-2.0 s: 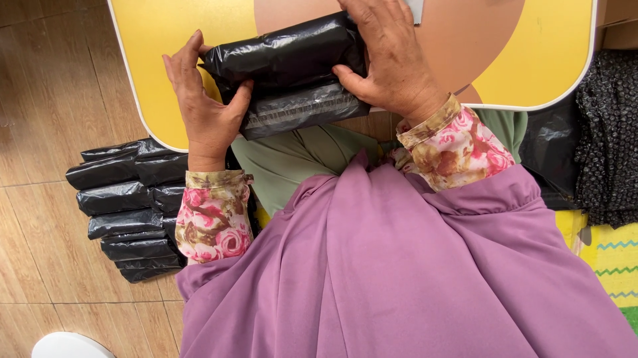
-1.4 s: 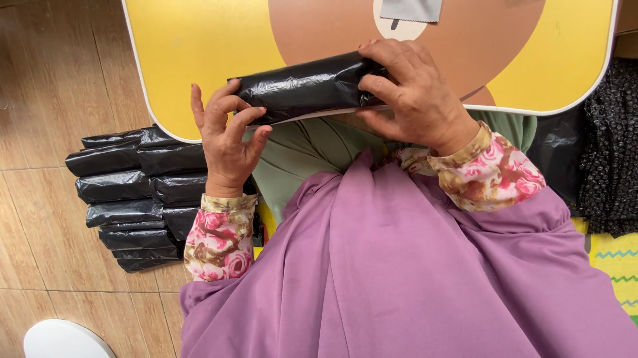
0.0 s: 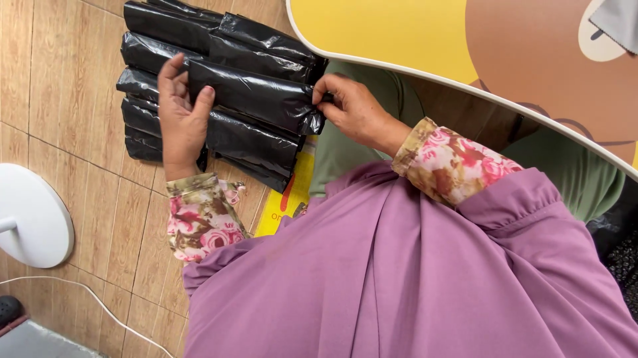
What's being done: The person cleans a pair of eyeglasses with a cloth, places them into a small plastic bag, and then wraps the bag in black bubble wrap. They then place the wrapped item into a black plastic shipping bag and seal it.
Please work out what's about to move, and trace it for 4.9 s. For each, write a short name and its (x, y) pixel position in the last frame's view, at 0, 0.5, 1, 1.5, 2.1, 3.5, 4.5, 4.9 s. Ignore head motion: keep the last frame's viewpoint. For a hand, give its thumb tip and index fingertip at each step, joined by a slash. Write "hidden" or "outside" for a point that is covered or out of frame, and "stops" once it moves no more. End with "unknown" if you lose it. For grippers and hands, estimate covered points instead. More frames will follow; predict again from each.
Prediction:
black plastic-wrapped parcel: (255, 96) (256, 90) (267, 83) (270, 85) (253, 81) stops
gray cleaning cloth: (618, 22) (618, 22) (618, 22) (618, 22) (618, 22) (618, 22) outside outside
left hand: (210, 89)/(183, 56) (215, 76)/(197, 54) (273, 81)/(258, 53) (275, 84)/(262, 52) outside outside outside outside
right hand: (326, 107)/(317, 103) (306, 103)/(296, 94) (303, 111)/(295, 92) (312, 126)/(303, 107) outside outside outside outside

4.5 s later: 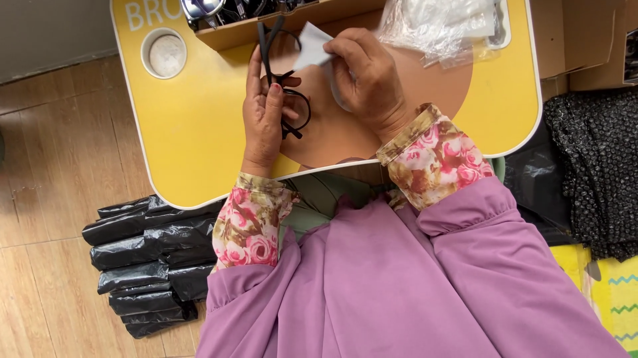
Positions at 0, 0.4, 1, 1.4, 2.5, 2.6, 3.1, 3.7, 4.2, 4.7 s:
black-framed eyeglasses: (284, 80) (297, 87) (294, 86) (294, 87) (298, 87) (298, 87) (290, 85) (280, 84) (266, 75) (263, 76)
gray cleaning cloth: (317, 50) (298, 54) (308, 50) (304, 68) (305, 84) (304, 85) (294, 70) (299, 62) (282, 93) (285, 99)
left hand: (278, 84)/(259, 49) (293, 91)/(276, 53) (291, 90)/(276, 51) (289, 88)/(278, 50) (296, 90)/(280, 50) (296, 90)/(282, 51) (290, 89)/(271, 54) (273, 82)/(257, 46) (234, 79)/(243, 43) (226, 80)/(240, 43)
right hand: (339, 54)/(331, 46) (309, 92)/(298, 79) (303, 90)/(297, 57) (308, 98)/(294, 82) (311, 82)/(307, 78) (314, 80)/(312, 77) (310, 82)/(289, 62) (317, 70)/(306, 67) (299, 126)/(275, 101) (297, 128)/(274, 117)

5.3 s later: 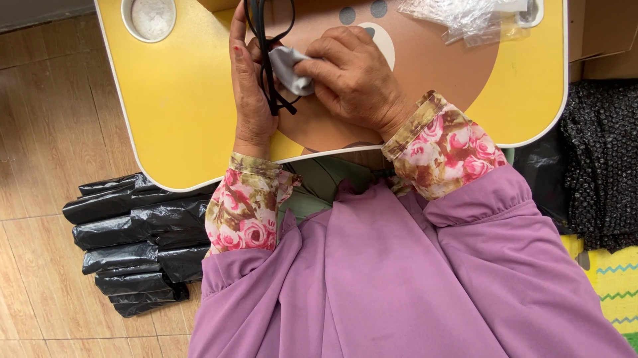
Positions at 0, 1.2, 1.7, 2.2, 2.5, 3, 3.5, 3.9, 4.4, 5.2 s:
black-framed eyeglasses: (269, 46) (283, 65) (281, 65) (294, 65) (304, 68) (297, 61) (304, 56) (303, 56) (306, 56) (307, 63)
gray cleaning cloth: (290, 70) (283, 32) (293, 42) (311, 50) (315, 54) (309, 60) (304, 87) (303, 91) (327, 76) (347, 23)
left hand: (234, 46)/(244, 4) (240, 53)/(269, 10) (240, 53)/(268, 5) (261, 58)/(284, 10) (262, 50)/(285, 16) (289, 56)/(265, 12) (301, 60)/(267, 14) (301, 60)/(265, 16) (257, 59)/(236, 15) (260, 50)/(246, 46)
right hand: (312, 69)/(301, 63) (306, 64)/(283, 36) (306, 62)/(291, 42) (313, 47)/(309, 43) (324, 53)/(320, 48) (320, 59)/(316, 54) (310, 94)/(319, 83) (307, 97)/(318, 84) (339, 77)/(332, 82) (360, 18)/(346, 13)

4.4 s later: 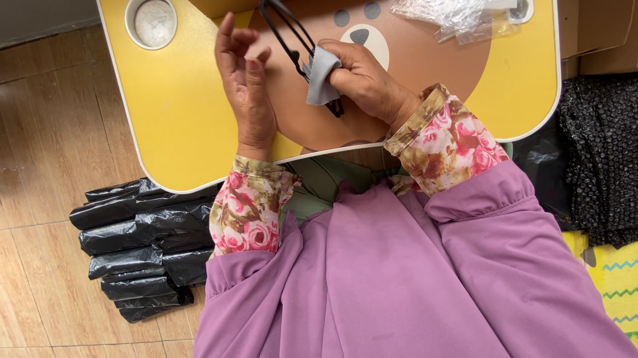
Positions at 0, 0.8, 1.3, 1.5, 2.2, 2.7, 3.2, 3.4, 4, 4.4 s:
black-framed eyeglasses: (300, 57) (302, 64) (299, 48) (301, 48) (301, 46) (296, 38) (294, 32) (296, 32) stops
gray cleaning cloth: (321, 76) (339, 25) (334, 19) (335, 21) (317, 38) (258, 55) (266, 44) (279, 32) (303, 24) (299, 27)
left hand: (253, 61)/(232, 20) (256, 52)/(242, 49) (248, 50)/(254, 34) (238, 47)/(259, 35) (242, 50)/(264, 38) (232, 50)/(266, 33) (240, 50)/(257, 25) (247, 50)/(258, 26) stops
right hand: (333, 76)/(326, 82) (352, 19)/(338, 15) (354, 35)/(334, 6) (353, 35)/(332, 9) (334, 57)/(314, 31) (290, 110)/(262, 76) (288, 107)/(267, 65) (286, 102)/(274, 51) (296, 63)/(309, 6) (299, 66)/(305, 31)

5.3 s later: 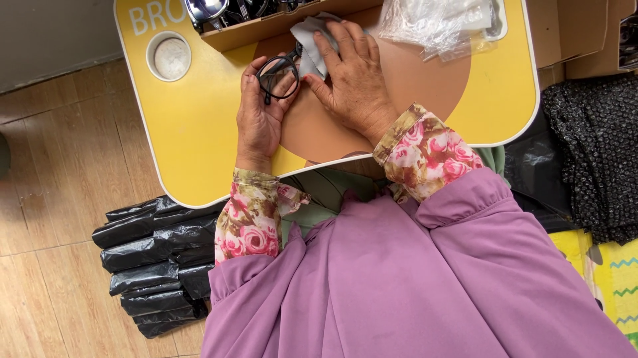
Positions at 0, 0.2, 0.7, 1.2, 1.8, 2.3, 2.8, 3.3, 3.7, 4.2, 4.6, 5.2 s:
black-framed eyeglasses: (297, 60) (296, 60) (297, 62) (297, 59) (297, 57) (293, 63) (299, 84) (343, 79) (346, 76) (349, 79) (352, 81) (355, 81)
gray cleaning cloth: (312, 42) (311, 42) (317, 61) (309, 38) (283, 76) (311, 48) (317, 58) stops
small clear plastic bag: hidden hidden hidden hidden hidden hidden hidden hidden hidden hidden (430, 25) (312, 95)
left hand: (251, 76)/(263, 61) (251, 77)/(264, 61) (250, 76)/(264, 62) (255, 78)/(265, 63) (252, 78)/(259, 63) (247, 81)/(257, 68) (247, 102)/(260, 88) (311, 84)/(305, 67) (328, 90)/(318, 72) (328, 89)/(324, 77) (323, 92)/(318, 78) (265, 138)/(252, 111)
right hand: (305, 76)/(316, 34) (304, 76)/(314, 36) (306, 77)/(317, 63) (302, 73)/(311, 35) (295, 127)/(278, 79) (298, 96)/(313, 43) (322, 101)/(346, 35) (356, 97)/(375, 43) (350, 103)/(376, 47) (377, 69)/(400, 44) (377, 85)/(388, 42) (309, 171)/(302, 138)

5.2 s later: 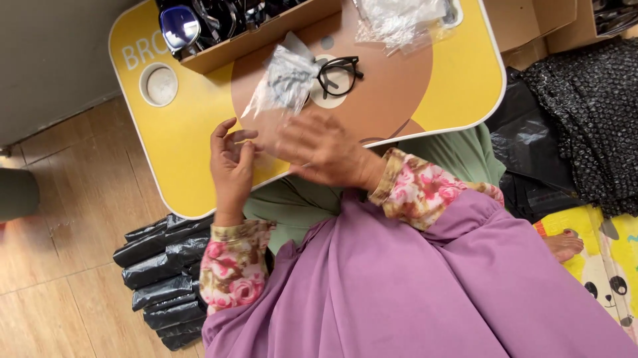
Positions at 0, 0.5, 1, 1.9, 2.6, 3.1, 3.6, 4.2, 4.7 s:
small clear plastic bag: (277, 97) (235, 138) (224, 144) (238, 150) (240, 129) (257, 143) (257, 143) (232, 132) (228, 134)
left hand: (247, 144)/(232, 120) (203, 152)/(198, 128) (265, 116)/(253, 103) (269, 116)/(259, 110) (273, 114)/(270, 115) (293, 139)/(283, 113) (299, 150)/(279, 112) (281, 118)/(253, 93) (282, 118)/(256, 93)
right hand: (286, 169)/(276, 139) (325, 93)/(328, 57) (330, 86)/(333, 48) (329, 92)/(324, 63) (294, 149)/(291, 130) (293, 150)/(288, 126) (295, 145)/(291, 136) (330, 92)/(338, 44) (329, 101)/(327, 68)

